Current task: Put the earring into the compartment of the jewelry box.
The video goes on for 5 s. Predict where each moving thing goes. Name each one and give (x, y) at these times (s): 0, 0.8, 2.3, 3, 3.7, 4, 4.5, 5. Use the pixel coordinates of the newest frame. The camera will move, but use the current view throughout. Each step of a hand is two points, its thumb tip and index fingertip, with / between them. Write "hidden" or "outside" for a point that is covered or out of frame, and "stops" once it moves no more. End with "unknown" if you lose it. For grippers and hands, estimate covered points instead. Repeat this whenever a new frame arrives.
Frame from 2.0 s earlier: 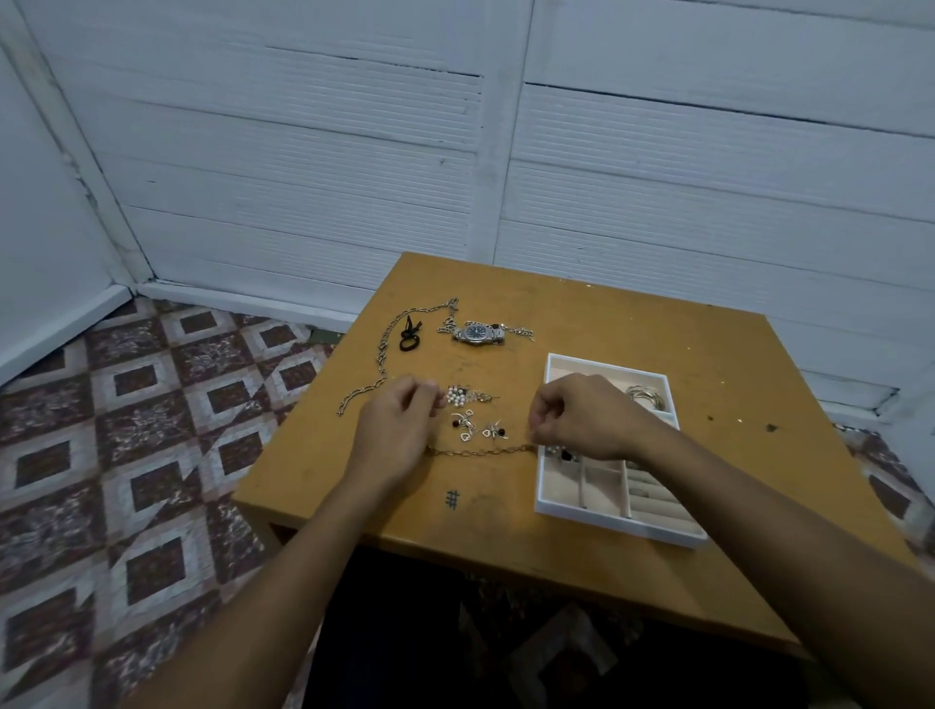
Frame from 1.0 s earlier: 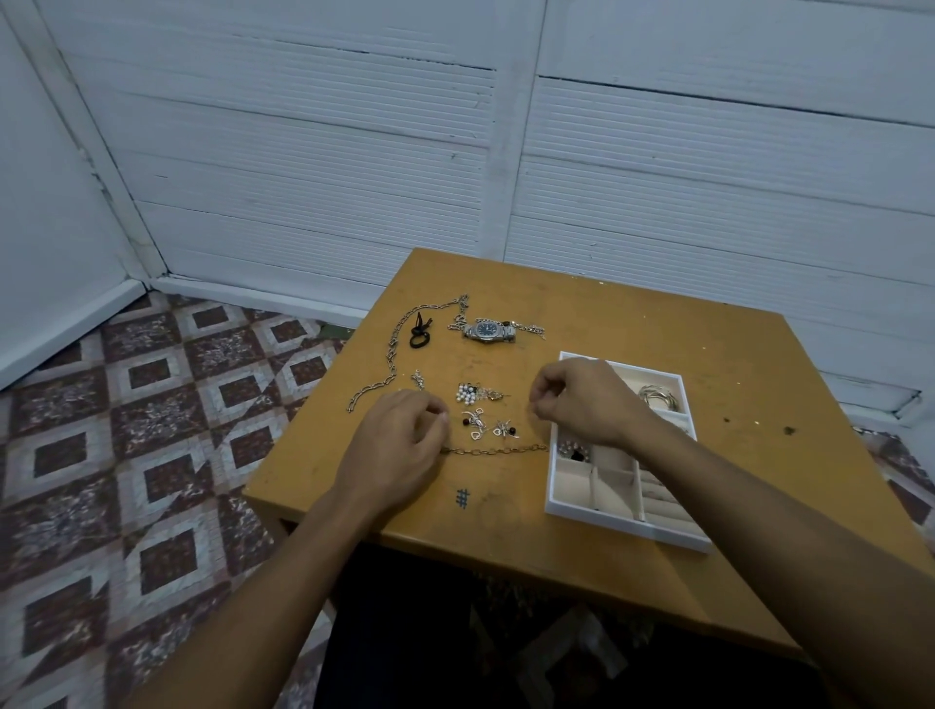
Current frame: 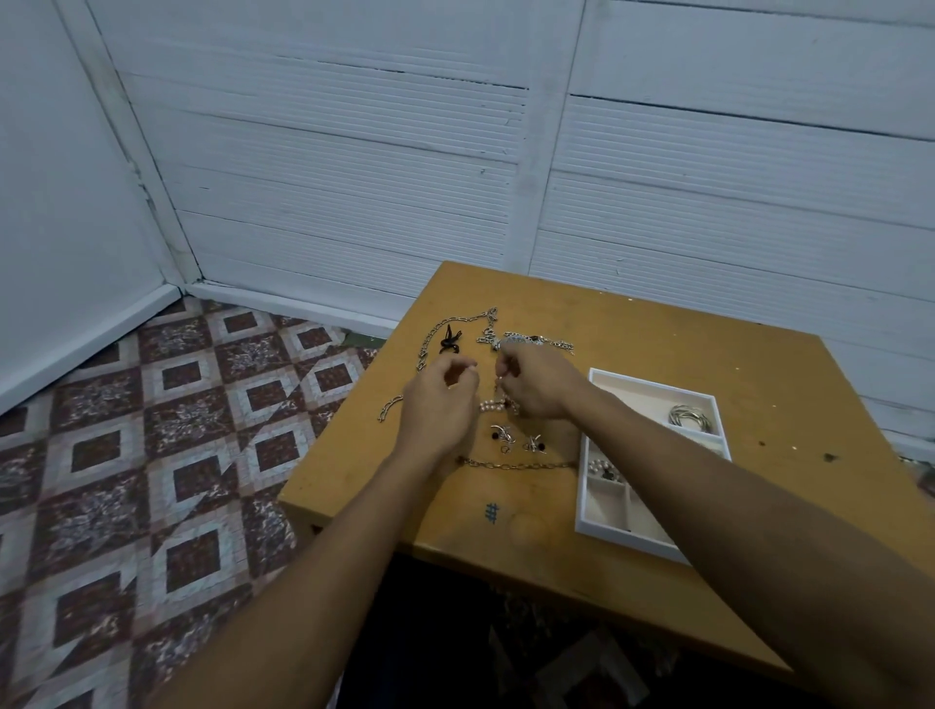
pearl strand earring: (494, 405) (519, 366) (590, 437) (603, 457) (604, 466) stops
left hand: (473, 365)/(481, 360) (484, 334)/(518, 348) (558, 389)/(602, 422) (604, 393)/(615, 428) (585, 398)/(599, 414) (493, 404)/(501, 401) (413, 464)/(421, 449) (407, 422)/(418, 403)
right hand: (507, 376)/(500, 377) (521, 315)/(512, 316) (606, 422)/(600, 420) (613, 445)/(614, 445) (613, 447)/(617, 451) (550, 423)/(549, 420) (429, 415)/(434, 400) (433, 407)/(437, 406)

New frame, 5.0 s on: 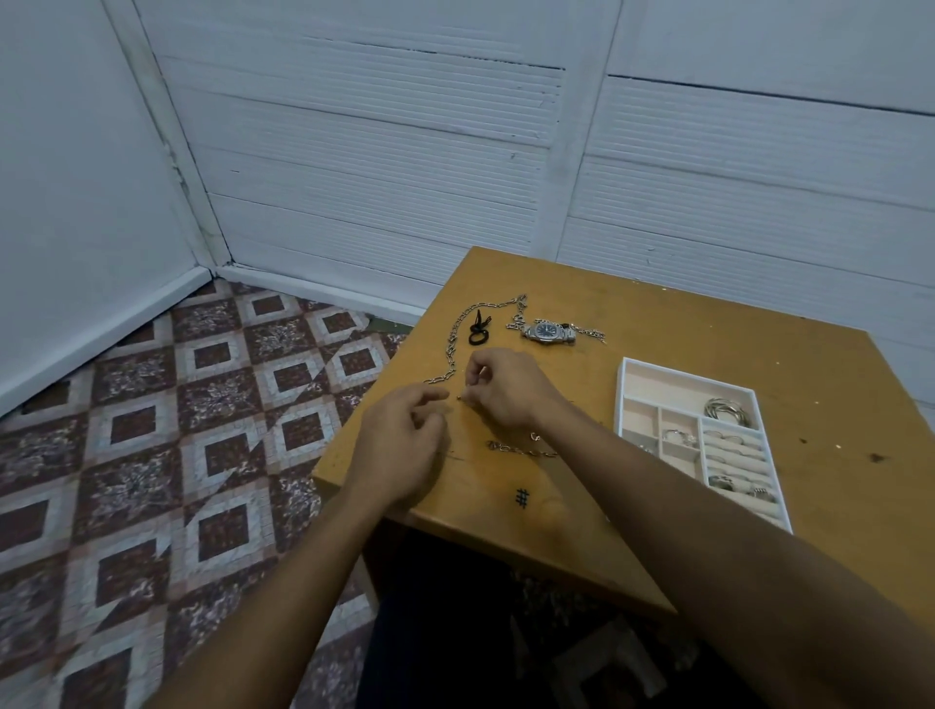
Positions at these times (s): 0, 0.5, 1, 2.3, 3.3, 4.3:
small ornate dangle earring: (466, 398) (476, 386) (501, 381) (688, 443) (685, 473) (685, 473)
left hand: (439, 405)/(450, 386) (434, 343)/(458, 353) (476, 355)/(505, 372) (699, 390)/(707, 445) (652, 427)/(661, 409) (470, 435)/(477, 416)
right hand: (464, 391)/(468, 390) (469, 374)/(471, 375) (507, 365)/(501, 367) (707, 439)/(708, 443) (676, 442)/(675, 443) (549, 392)/(545, 389)

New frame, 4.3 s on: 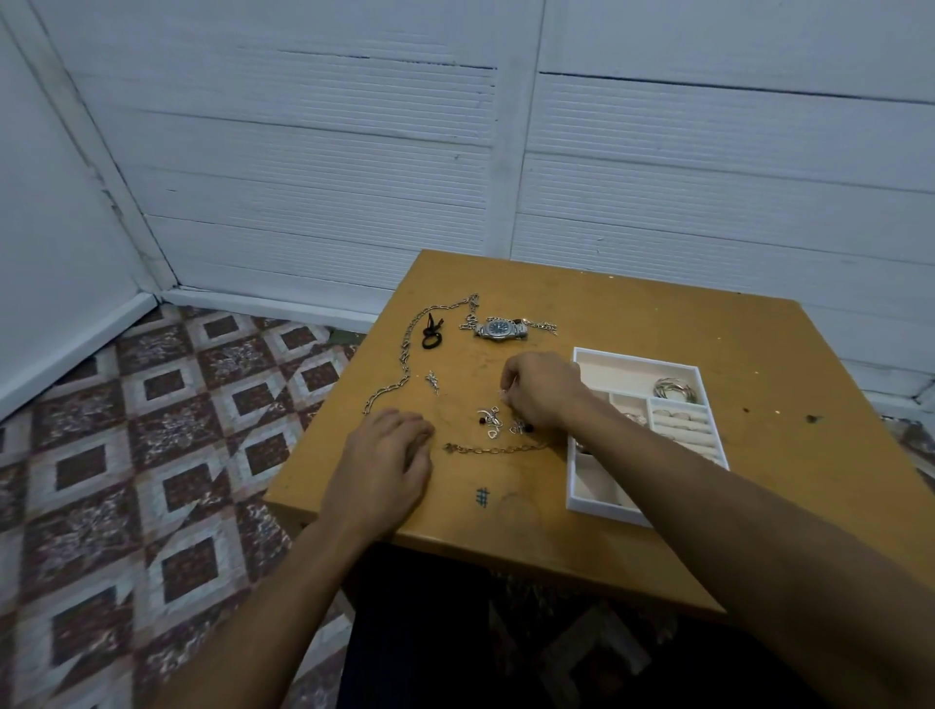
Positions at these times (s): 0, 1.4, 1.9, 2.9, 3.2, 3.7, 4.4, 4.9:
small gold earring: (505, 398) (498, 374) (558, 390) (642, 431) (642, 442) (641, 453) hidden hidden
left hand: (427, 440)/(433, 420) (471, 346)/(502, 369) (534, 348)/(563, 381) (632, 421)/(659, 428) (620, 431)/(647, 432) (618, 397)/(626, 395) (438, 433)/(443, 409) (431, 447)/(441, 428)
right hand: (503, 388)/(500, 386) (496, 372)/(496, 370) (552, 383)/(558, 379) (647, 436)/(654, 431) (644, 449)/(651, 444) (646, 451)/(653, 436) (529, 423)/(521, 423) (503, 420)/(513, 432)

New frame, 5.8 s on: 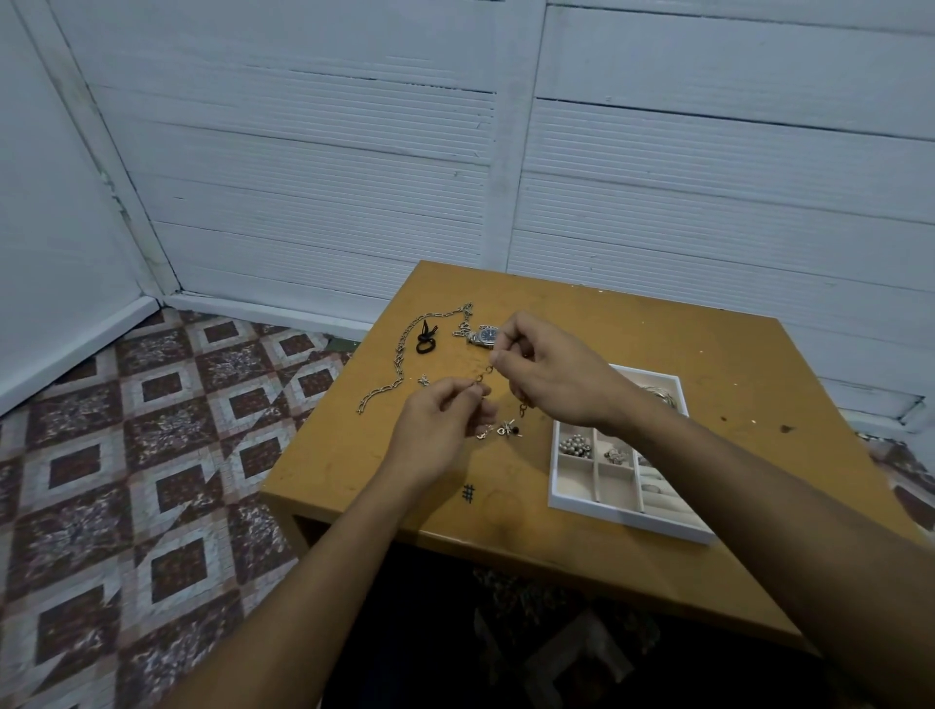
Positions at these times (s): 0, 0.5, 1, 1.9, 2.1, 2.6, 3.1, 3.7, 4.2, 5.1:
gold link chain necklace: (489, 371) (485, 373) (479, 381) (515, 395) (532, 427) (552, 454) (569, 461) (576, 486) stops
left hand: (474, 388)/(490, 394) (467, 369)/(489, 368) (459, 349)/(478, 342) (514, 373)/(535, 374) (532, 394)/(560, 395) (538, 400)/(577, 429) (553, 397)/(594, 431) (546, 416)/(561, 423) (453, 435)/(454, 405) (500, 390)/(513, 387)
right hand: (490, 350)/(494, 356) (490, 376)/(497, 372) (498, 412)/(495, 392) (524, 408)/(512, 399) (531, 401)/(521, 397) (554, 426)/(550, 423) (574, 434)/(571, 430) (595, 439)/(592, 439) (529, 424)/(518, 419) (531, 401)/(520, 404)

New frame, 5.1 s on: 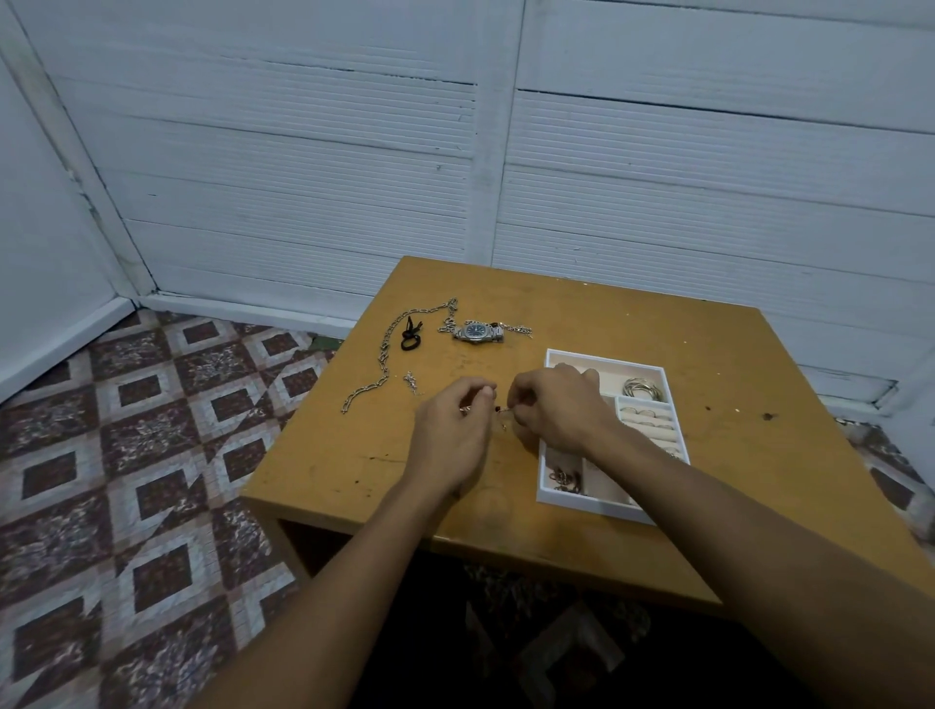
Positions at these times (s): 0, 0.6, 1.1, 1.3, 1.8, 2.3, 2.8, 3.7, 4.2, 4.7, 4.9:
heart earring with dark stone: (503, 414) (506, 395) (525, 391) (542, 396) (595, 428) (598, 451) (605, 483) hidden hidden hidden (606, 490)
left hand: (486, 386)/(499, 382) (484, 362)/(519, 378) (510, 371)/(533, 382) (528, 373)/(546, 384) (587, 394)/(612, 416) (600, 407)/(620, 443) (612, 410)/(624, 438) (453, 428)/(460, 415) (449, 451)/(450, 427) (431, 381)/(448, 375) (420, 368)/(451, 372)
right hand: (518, 396)/(507, 399) (518, 374)/(508, 375) (536, 361)/(527, 363) (553, 367)/(545, 366) (612, 406)/(600, 405) (618, 450)/(611, 447) (630, 469)/(624, 472) (493, 416)/(484, 411) (465, 409)/(463, 410) (466, 400)/(466, 396) (464, 395)/(466, 388)

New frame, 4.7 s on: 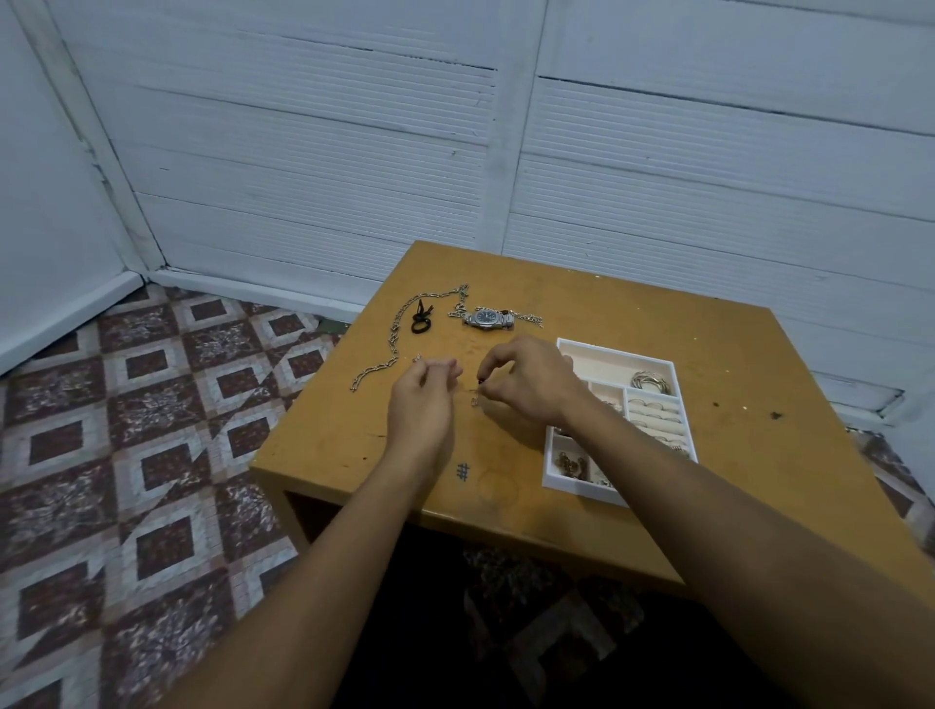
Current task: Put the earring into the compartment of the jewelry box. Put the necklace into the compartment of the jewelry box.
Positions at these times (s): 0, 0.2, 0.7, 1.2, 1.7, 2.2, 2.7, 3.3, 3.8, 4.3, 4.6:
heart earring with dark stone: (478, 396) (482, 386) (500, 380) (557, 404) (612, 431) (612, 451) (616, 468) (603, 474) hidden hidden hidden
small silver drop earring: (418, 360) (418, 360) (418, 360) (418, 360) (418, 360) (418, 360) (418, 360) (418, 360) (417, 362) (427, 357) (443, 364)
left hand: (442, 362)/(458, 358) (432, 349)/(462, 355) (467, 354)/(502, 367) (537, 377)/(562, 396) (605, 392)/(624, 426) (623, 389)/(626, 426) (636, 393)/(635, 422) (455, 409)/(456, 390) (421, 421)/(421, 393) (416, 405)/(417, 390) (422, 372)/(425, 359)
right hand: (476, 383)/(475, 379) (474, 378)/(476, 371) (490, 369)/(492, 357) (559, 393)/(558, 383) (618, 430)/(621, 417) (618, 463)/(619, 448) (625, 466)/(628, 456) (494, 400)/(489, 388) (413, 364)/(421, 358) (431, 347)/(433, 353) (448, 339)/(442, 345)

